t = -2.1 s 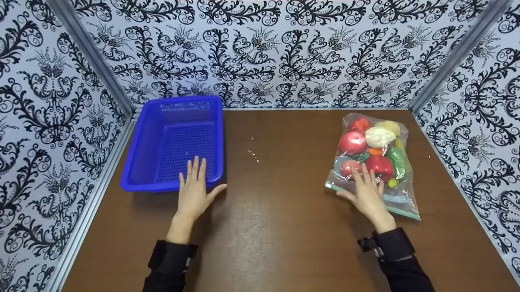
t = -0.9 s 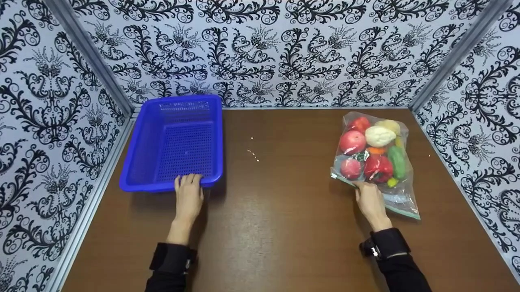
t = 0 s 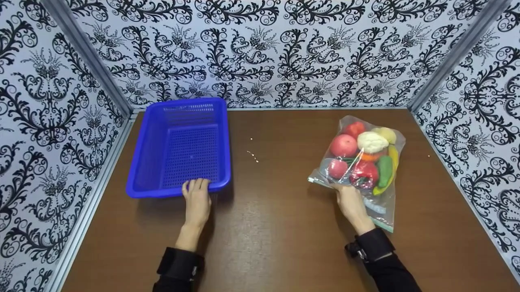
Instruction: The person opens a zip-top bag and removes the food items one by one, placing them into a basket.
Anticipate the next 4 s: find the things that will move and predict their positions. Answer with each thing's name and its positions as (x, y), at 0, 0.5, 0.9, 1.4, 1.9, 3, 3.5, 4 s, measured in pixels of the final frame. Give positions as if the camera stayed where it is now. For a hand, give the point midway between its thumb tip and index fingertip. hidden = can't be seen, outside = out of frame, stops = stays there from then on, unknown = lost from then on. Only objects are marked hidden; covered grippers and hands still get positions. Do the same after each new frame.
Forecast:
blue plastic basket: (182, 148) (194, 149) (202, 148) (212, 148) stops
clear zip-top bag: (362, 167) (350, 175) (340, 180) (329, 187) (325, 190) stops
large red bell pepper: (364, 175) (351, 183) (341, 189) (331, 199) (328, 203) stops
small pink peach: (337, 169) (324, 176) (315, 183) (304, 194) stops
left hand: (209, 189) (220, 192) (229, 192) (240, 192) (246, 191) (279, 214) stops
right hand: (336, 191) (320, 198) (309, 205) (298, 218) (296, 224) (301, 219) (297, 220) (282, 216)

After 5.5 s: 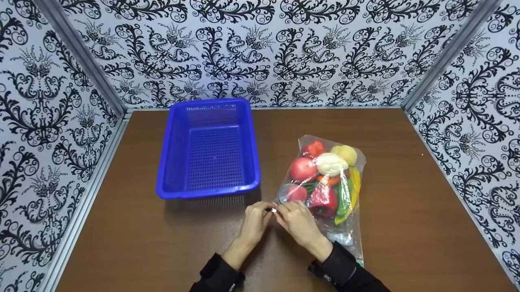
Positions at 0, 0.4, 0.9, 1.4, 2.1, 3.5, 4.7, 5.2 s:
left hand: (276, 211) (271, 210) (270, 209) (268, 207) (266, 206) (266, 207) (271, 208) (298, 240)
right hand: (278, 214) (288, 218) (308, 228) (331, 238) (355, 253) (308, 228) (313, 213) (312, 196)

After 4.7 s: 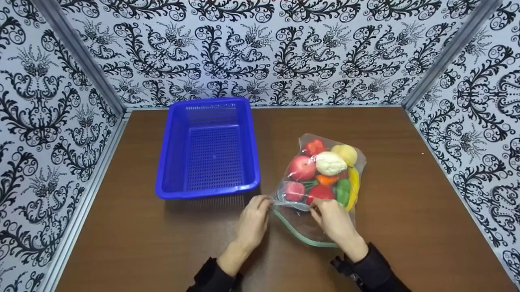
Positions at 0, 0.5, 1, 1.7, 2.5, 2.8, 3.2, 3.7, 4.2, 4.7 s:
large red bell pepper: (321, 196) (321, 196) (321, 196) (321, 196) (321, 196) (321, 196) hidden hidden hidden (311, 203)
left hand: (271, 208) (298, 240) (290, 246) (284, 240) (305, 202) (311, 197) (321, 198) (321, 201) (317, 203) (316, 204)
right hand: (313, 213) (312, 196) (315, 180) (312, 178) (307, 183) (308, 184) stops

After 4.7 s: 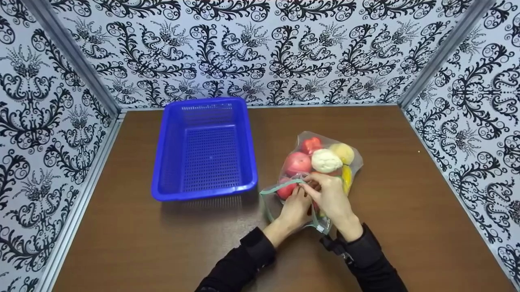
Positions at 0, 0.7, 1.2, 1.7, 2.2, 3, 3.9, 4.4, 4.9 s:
large red bell pepper: (309, 204) (303, 204) (296, 207) (281, 205) (252, 169) (230, 149) (221, 167) (217, 172) (212, 170)
left hand: (314, 203) (311, 209) (302, 212) (285, 210) (255, 175) (232, 157) (224, 164) (221, 167) (231, 161)

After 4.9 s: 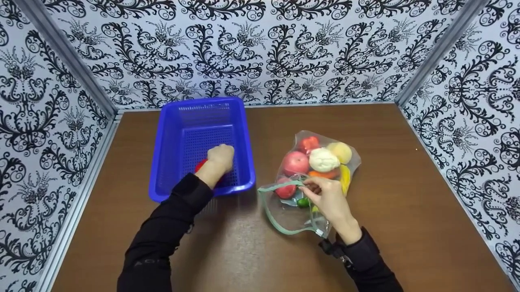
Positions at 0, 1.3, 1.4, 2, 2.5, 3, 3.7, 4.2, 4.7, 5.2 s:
small pink peach: (285, 189) (285, 189) (285, 189) (285, 189) hidden hidden (289, 192) (293, 202) (291, 210) (283, 207)
left hand: (229, 161) (296, 201) (298, 203) (303, 199) (293, 192) (291, 186) (292, 194) (298, 206) (298, 215) (289, 211)

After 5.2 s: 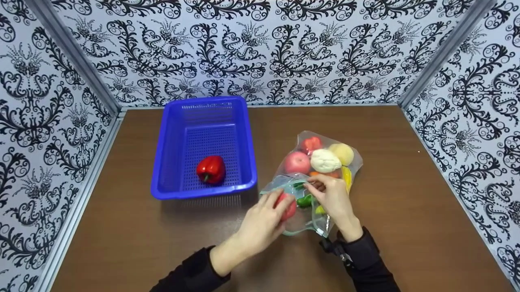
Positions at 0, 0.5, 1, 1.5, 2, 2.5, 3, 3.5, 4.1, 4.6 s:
small pink peach: (284, 206) (263, 173) (248, 155) (237, 151) (237, 160) (237, 168) (233, 174) stops
left hand: (290, 211) (268, 177) (253, 158) (242, 154) (237, 159) (238, 161) (239, 160) (248, 157) (270, 174) (288, 200)

